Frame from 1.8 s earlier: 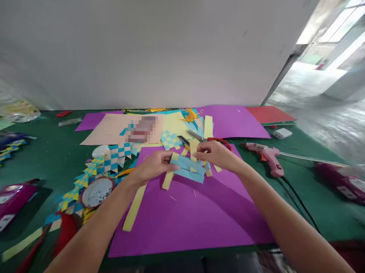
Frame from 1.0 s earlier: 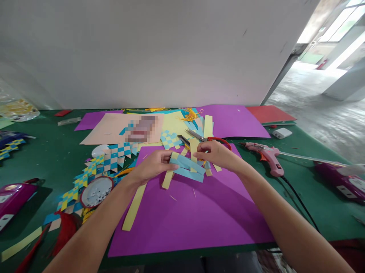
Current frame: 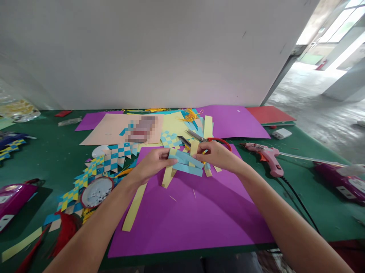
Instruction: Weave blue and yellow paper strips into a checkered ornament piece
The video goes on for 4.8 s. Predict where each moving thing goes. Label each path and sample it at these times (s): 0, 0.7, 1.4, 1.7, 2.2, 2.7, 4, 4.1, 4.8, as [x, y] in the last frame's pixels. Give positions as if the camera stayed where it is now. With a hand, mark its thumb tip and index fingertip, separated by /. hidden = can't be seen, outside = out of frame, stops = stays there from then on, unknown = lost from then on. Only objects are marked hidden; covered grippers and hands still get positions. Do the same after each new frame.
blue and yellow woven paper piece: [185, 162] [183, 157] [178, 144] [178, 144] [176, 139] [175, 140] [179, 142] [178, 142] [175, 140]
left hand: [180, 162]/[182, 157] [179, 158]/[180, 152] [171, 145]/[170, 139] [172, 146]/[171, 140] [171, 144]/[170, 139] [169, 143]/[171, 140] [172, 144]/[174, 140] [171, 144]/[173, 141] [169, 142]/[170, 140]
right hand: [194, 156]/[201, 160] [194, 147]/[196, 152] [190, 151]/[195, 154] [189, 152]/[196, 156] [178, 157]/[184, 163] [174, 162]/[179, 167] [184, 147]/[189, 154] [184, 146]/[189, 154] [175, 161]/[180, 171]

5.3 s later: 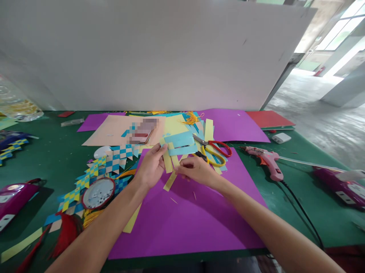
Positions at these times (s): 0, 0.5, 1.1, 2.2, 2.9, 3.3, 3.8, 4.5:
blue and yellow woven paper piece: [177, 144] [186, 151] [201, 153] [182, 151] [183, 153] [181, 155] [186, 158] [183, 157]
left hand: [171, 144]/[173, 142] [179, 148]/[180, 145] [177, 148]/[182, 154] [168, 145]/[174, 140] [173, 147]/[176, 143] [175, 148]/[175, 146] [177, 151]/[181, 150] [181, 153]/[182, 151]
right hand: [176, 168]/[182, 178] [180, 152]/[175, 148] [192, 149]/[187, 145] [184, 152]/[185, 148] [189, 149]/[198, 158] [188, 154]/[199, 160] [190, 157]/[201, 162] [184, 155]/[187, 159]

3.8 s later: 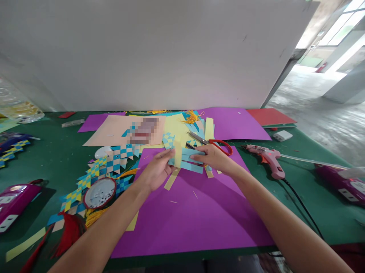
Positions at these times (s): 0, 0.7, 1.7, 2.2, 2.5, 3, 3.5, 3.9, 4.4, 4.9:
blue and yellow woven paper piece: [186, 158] [184, 156] [181, 151] [180, 151] [181, 151] [180, 150] [177, 148] stops
left hand: [178, 150]/[181, 150] [181, 152]/[182, 150] [176, 150]/[176, 149] [178, 149]/[177, 149] [180, 151]/[179, 151] [177, 149]/[176, 149] [170, 148]/[172, 145] [168, 147]/[172, 145] [168, 147]/[171, 144] [170, 147]/[172, 147]
right hand: [190, 156]/[201, 161] [184, 154]/[188, 159] [180, 168]/[177, 169] [180, 165]/[183, 172] [177, 162]/[182, 171] [177, 161]/[182, 170] [176, 161]/[178, 174] [179, 157]/[182, 167] [182, 152]/[184, 163] [179, 157]/[182, 169]

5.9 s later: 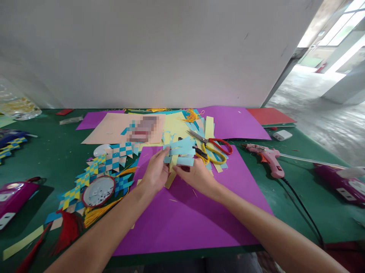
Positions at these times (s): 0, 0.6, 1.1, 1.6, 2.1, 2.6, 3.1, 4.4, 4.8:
blue and yellow woven paper piece: [180, 152] [181, 153] [183, 152] [191, 160] [194, 163] [192, 163] [194, 160] stops
right hand: [177, 167]/[174, 168] [178, 168]/[182, 176] [177, 161]/[184, 169] [190, 150]/[194, 152] [193, 142]/[206, 155] [191, 151]/[206, 156] [193, 145]/[201, 155] [192, 146]/[199, 154] [191, 153]/[202, 158]

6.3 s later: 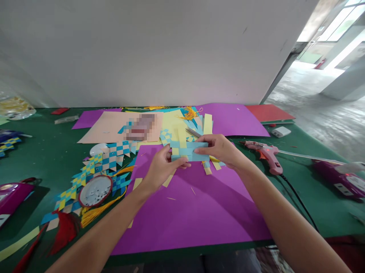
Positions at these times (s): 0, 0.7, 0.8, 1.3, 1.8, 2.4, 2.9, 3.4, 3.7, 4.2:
left hand: [190, 156]/[184, 149] [185, 152]/[178, 145] [185, 152]/[177, 145] [186, 154]/[178, 146] [186, 155]/[177, 143] [184, 155]/[176, 144] [185, 155]/[177, 145] [184, 152]/[180, 147] [187, 154]/[180, 149] [186, 155]/[181, 151]
right hand: [195, 151]/[194, 148] [195, 153]/[191, 138] [196, 152]/[192, 137] [194, 154]/[189, 138] [195, 155]/[187, 139] [196, 155]/[188, 139] [192, 153]/[190, 143] [192, 145]/[194, 150] stops

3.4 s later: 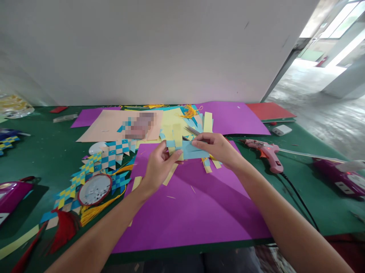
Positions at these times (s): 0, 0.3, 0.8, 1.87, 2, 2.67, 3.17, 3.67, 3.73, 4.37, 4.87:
blue and yellow woven paper piece: [185, 148] [186, 150] [187, 150] [186, 154] [186, 154] [186, 153] [185, 152] [186, 154] [184, 152] [155, 124] [164, 131]
long yellow paper strip: [133, 202] [133, 202] [133, 202] [133, 202] [133, 202] [133, 202] [133, 202] [133, 202] [133, 202] [128, 204] [157, 204]
left hand: [184, 150]/[179, 146] [187, 152]/[180, 147] [186, 153]/[180, 149] [185, 151]/[183, 149] [184, 151]/[182, 149] [181, 156]/[183, 154] [179, 160]/[182, 159] [186, 161]/[185, 160] [184, 158]/[183, 156] [154, 134]/[152, 133] [163, 139]/[162, 134]
right hand: [192, 143]/[194, 148] [194, 144]/[195, 148] [193, 147]/[194, 147] [194, 155]/[192, 151] [195, 154]/[192, 151] [194, 152]/[194, 153] [189, 158]/[193, 160] [187, 160]/[195, 163] [187, 156]/[193, 157] [143, 214]/[131, 214] [151, 211]/[161, 201]

